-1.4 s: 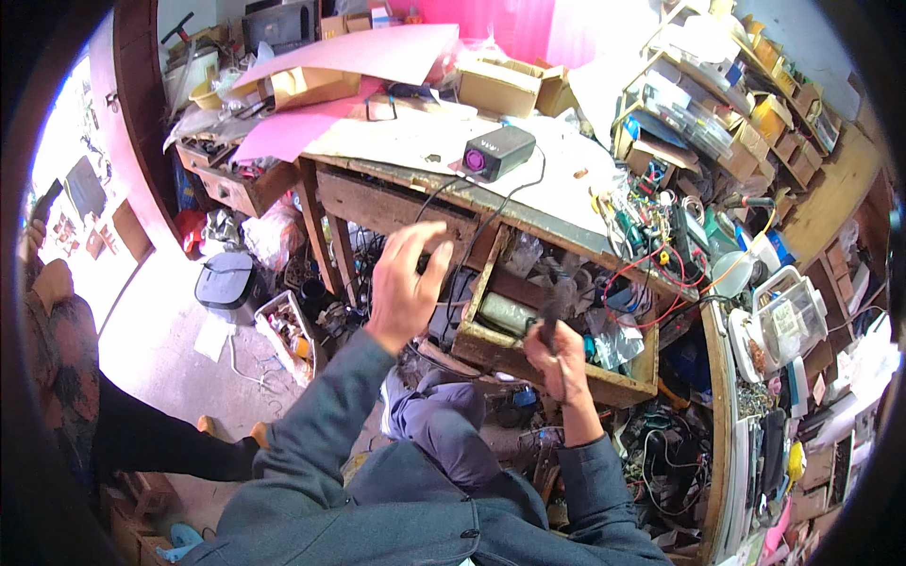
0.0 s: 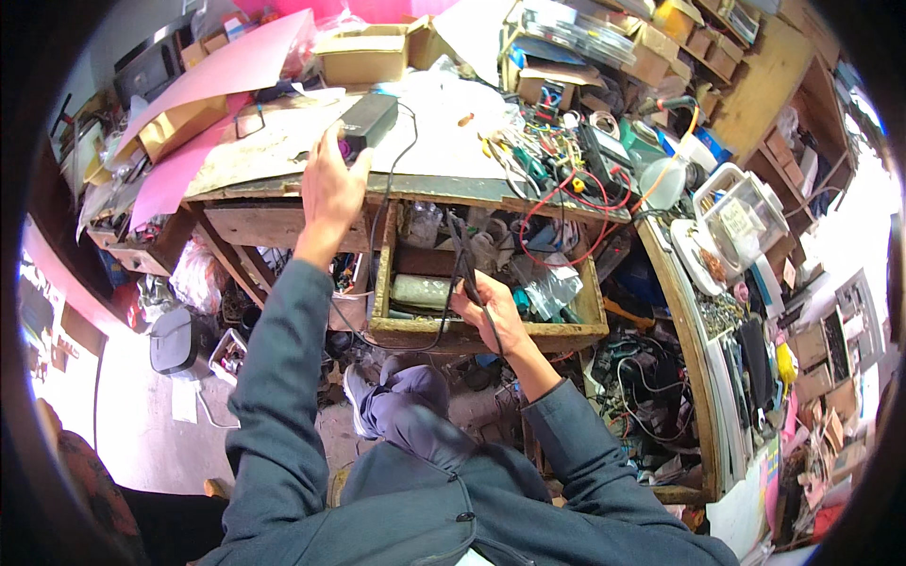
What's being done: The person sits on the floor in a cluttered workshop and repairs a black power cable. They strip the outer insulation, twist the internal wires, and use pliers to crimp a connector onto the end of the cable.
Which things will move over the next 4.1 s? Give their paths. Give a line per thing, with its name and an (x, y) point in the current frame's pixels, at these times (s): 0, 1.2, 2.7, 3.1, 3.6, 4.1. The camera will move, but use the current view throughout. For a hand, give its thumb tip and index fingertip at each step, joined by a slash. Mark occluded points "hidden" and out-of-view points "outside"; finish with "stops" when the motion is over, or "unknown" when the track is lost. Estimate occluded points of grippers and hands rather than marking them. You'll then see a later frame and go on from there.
large metal scissors: (469, 273) (429, 300) (383, 259) (381, 266) (378, 268) (363, 267)
black power cable: (371, 344) (403, 350) (364, 317) (366, 314) (359, 316) (333, 297)
small dark connector piece: hidden hidden (330, 409) (330, 409) (329, 411) (288, 376)
left hand: (369, 151)/(337, 129) (403, 383)/(366, 351) (351, 410)/(355, 413) (358, 413)/(360, 410) (363, 406)/(359, 403) (289, 377)/(286, 377)
right hand: (449, 298)/(458, 301) (409, 314)/(427, 307) (375, 276)/(390, 253) (366, 279)/(393, 258) (361, 279)/(391, 262) (372, 277)/(370, 259)

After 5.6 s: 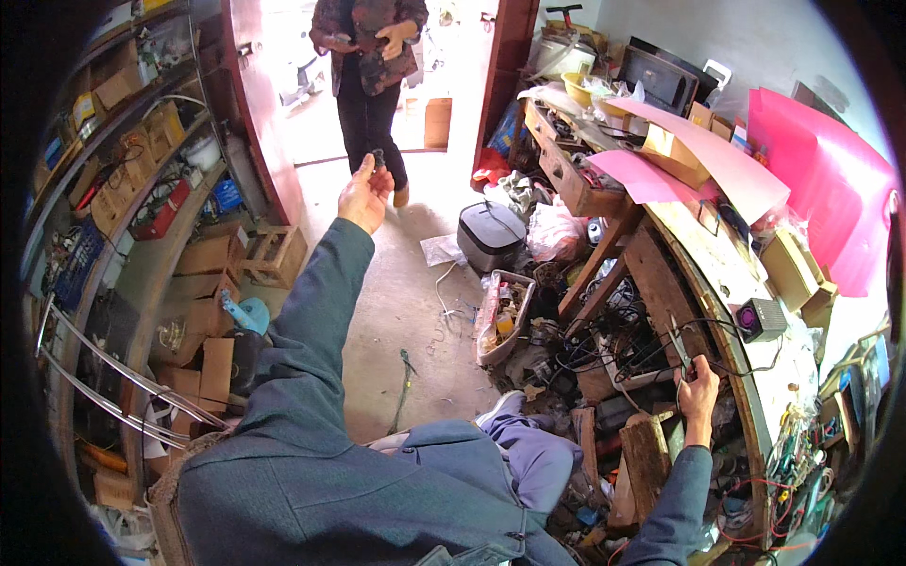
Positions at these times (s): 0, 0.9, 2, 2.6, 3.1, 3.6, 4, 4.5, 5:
large metal scissors: (687, 365) (656, 418) (599, 438) (593, 435) (582, 442) (580, 451) (583, 447) (573, 455) (579, 454)
black power cable: (630, 375) hidden (562, 446) (552, 452) (580, 423) (571, 426) (577, 421) (573, 427) (577, 430)
left hand: (368, 158)/(374, 164) (372, 147)/(373, 137) (596, 400)/(593, 406) (589, 407)/(584, 420) (587, 413)/(571, 424) (572, 421)/(570, 431) (579, 428)/(583, 423) (574, 431)/(571, 432) (579, 433)/(573, 437)
right hand: (679, 371)/(693, 372) (639, 420)/(656, 427) (584, 437)/(600, 445) (571, 445)/(595, 445) (562, 456)/(570, 457) (561, 454)/(578, 460) (568, 451)/(586, 458) (561, 465)/(563, 469) (566, 464)/(580, 465)

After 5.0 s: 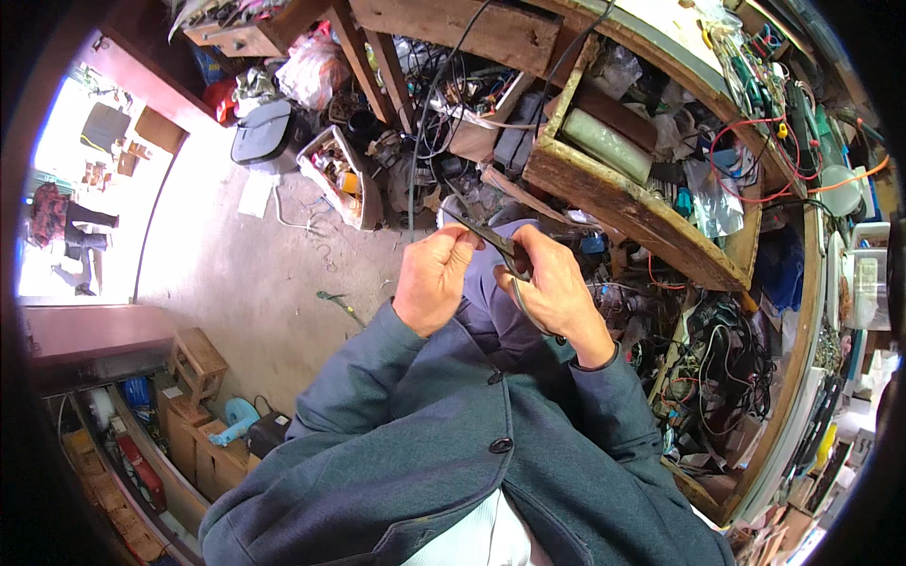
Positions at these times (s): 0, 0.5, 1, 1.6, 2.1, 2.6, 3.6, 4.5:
large metal scissors: (504, 249) (507, 258) (494, 272) (485, 266) (478, 266) (486, 268) (489, 254) (495, 263)
black power cable: (470, 235) (472, 240) (463, 254) (450, 255) (439, 261) (442, 248) (458, 245) (462, 243)
left hand: (474, 238)/(476, 243) (476, 250)/(477, 255) (468, 261)/(464, 262) (486, 267)/(472, 258) (471, 275)/(463, 266) (430, 255)/(443, 261) (450, 245)/(468, 255) (467, 250)/(456, 257)
right hand: (502, 272)/(518, 256) (509, 276)/(524, 264) (499, 306)/(505, 310) (483, 302)/(492, 279) (474, 302)/(488, 278) (480, 301)/(481, 305) (485, 284)/(509, 258) (490, 297)/(498, 296)

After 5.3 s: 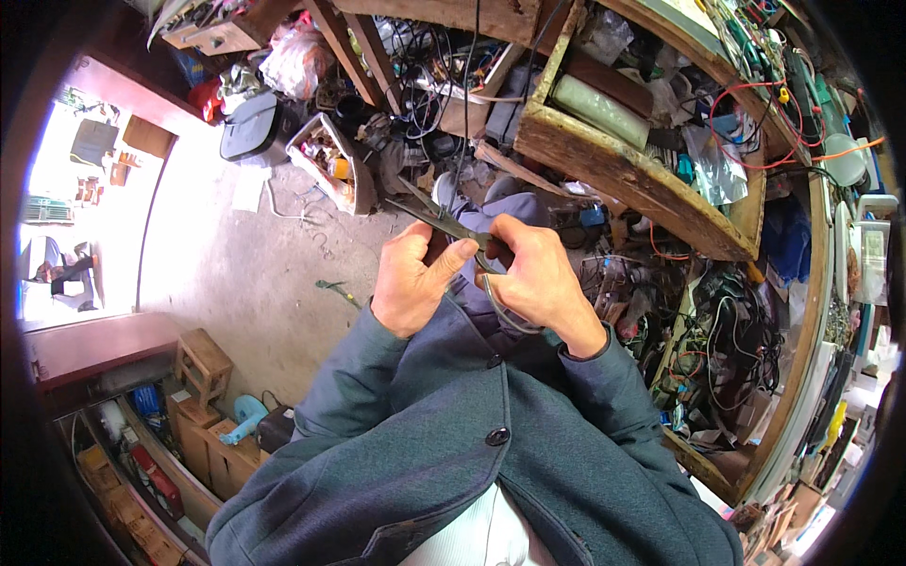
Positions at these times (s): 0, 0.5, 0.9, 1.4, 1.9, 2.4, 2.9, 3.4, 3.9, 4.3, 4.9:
large metal scissors: (473, 239) (475, 239) (484, 225) (484, 219) (476, 233) (487, 229) (479, 235) (490, 226) (490, 230) (484, 218) (478, 217)
black power cable: (437, 236) (434, 243) (437, 240) (408, 234) (401, 201) (403, 195) (440, 206) (443, 218) (444, 215) (444, 208) (429, 217)
left hand: (470, 246)/(459, 237) (472, 246)/(461, 241) (469, 236)/(444, 260) (444, 233)/(432, 221) (416, 204)/(406, 189) (411, 198)/(410, 163) (438, 219)/(431, 191) (481, 228)/(459, 231) (485, 229)/(473, 212) (484, 221)/(461, 217) (467, 204)/(426, 245)
right hand: (477, 275)/(498, 251) (476, 273)/(498, 247) (467, 255)/(494, 238) (480, 252)/(497, 239) (468, 263)/(489, 246) (481, 258)/(503, 243) (482, 266)/(500, 246) (491, 263)/(507, 247) (493, 265)/(502, 243) (484, 262)/(496, 241) (461, 246)/(475, 235)

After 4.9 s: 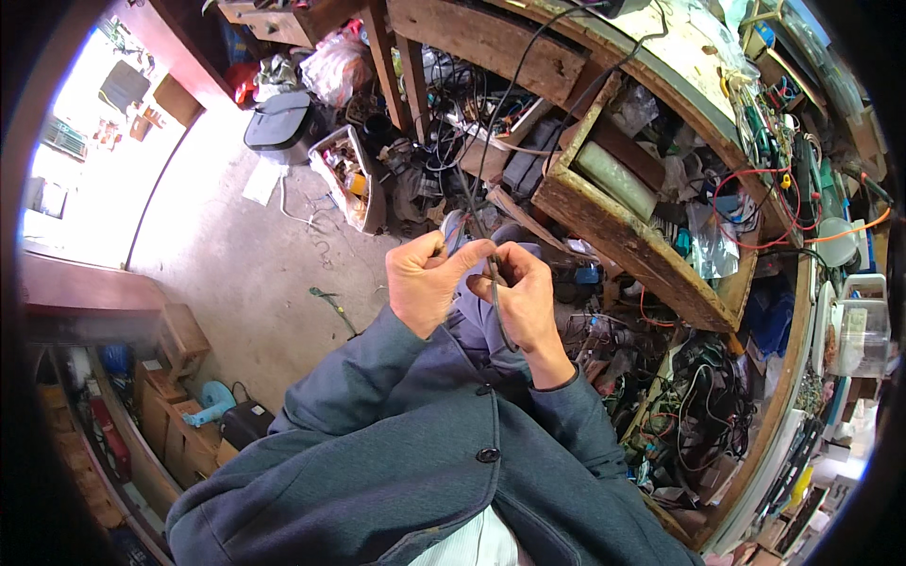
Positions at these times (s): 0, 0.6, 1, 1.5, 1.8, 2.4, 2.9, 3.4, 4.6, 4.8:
large metal scissors: (490, 259) (484, 265) (496, 251) (487, 271) (499, 271) (489, 269) (490, 268) (492, 270) (489, 279) (476, 285)
black power cable: (447, 250) (421, 247) (431, 236) (449, 245) (457, 247) (462, 249) (462, 246) (466, 245) (457, 254) (448, 256)
left hand: (484, 245)/(440, 275) (424, 249)/(437, 263) (434, 241)/(450, 235) (449, 252)/(446, 237) (455, 256)/(456, 245) (457, 255)/(456, 245) (459, 254)/(458, 244) (459, 252)/(458, 244) (460, 259)/(458, 266) (451, 260)/(447, 273)
right hand: (469, 282)/(484, 275) (462, 280)/(475, 272) (478, 276)/(494, 279) (483, 301)/(509, 285) (490, 294)/(508, 283) (477, 292)/(503, 281) (483, 295)/(508, 282) (488, 295)/(509, 285) (483, 298)/(500, 288) (471, 314)/(482, 307)

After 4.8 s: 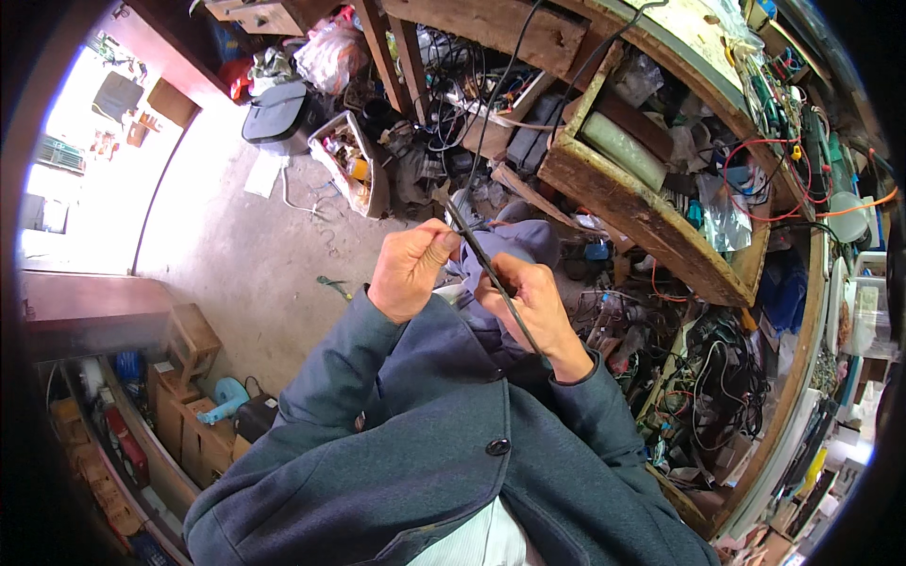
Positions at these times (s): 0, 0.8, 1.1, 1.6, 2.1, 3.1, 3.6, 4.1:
large metal scissors: (484, 263) (488, 257) (483, 263) (478, 270) (474, 273) (496, 254) stops
black power cable: (453, 235) (450, 242) (445, 245) (440, 253) (440, 252) (465, 235) (457, 236) (465, 231)
left hand: (456, 238)/(453, 252) (485, 255)/(472, 247) (481, 260)/(473, 257) (471, 278)/(459, 269) (473, 272)/(456, 267) (459, 250)/(463, 228) (458, 251)/(457, 228) (460, 239)/(462, 228)
right hand: (480, 294)/(491, 287) (497, 292)/(512, 273) (487, 301)/(497, 281) (474, 315)/(487, 288) (466, 317)/(480, 294) (480, 295)/(491, 287) (483, 293)/(499, 294) (489, 286)/(509, 273)

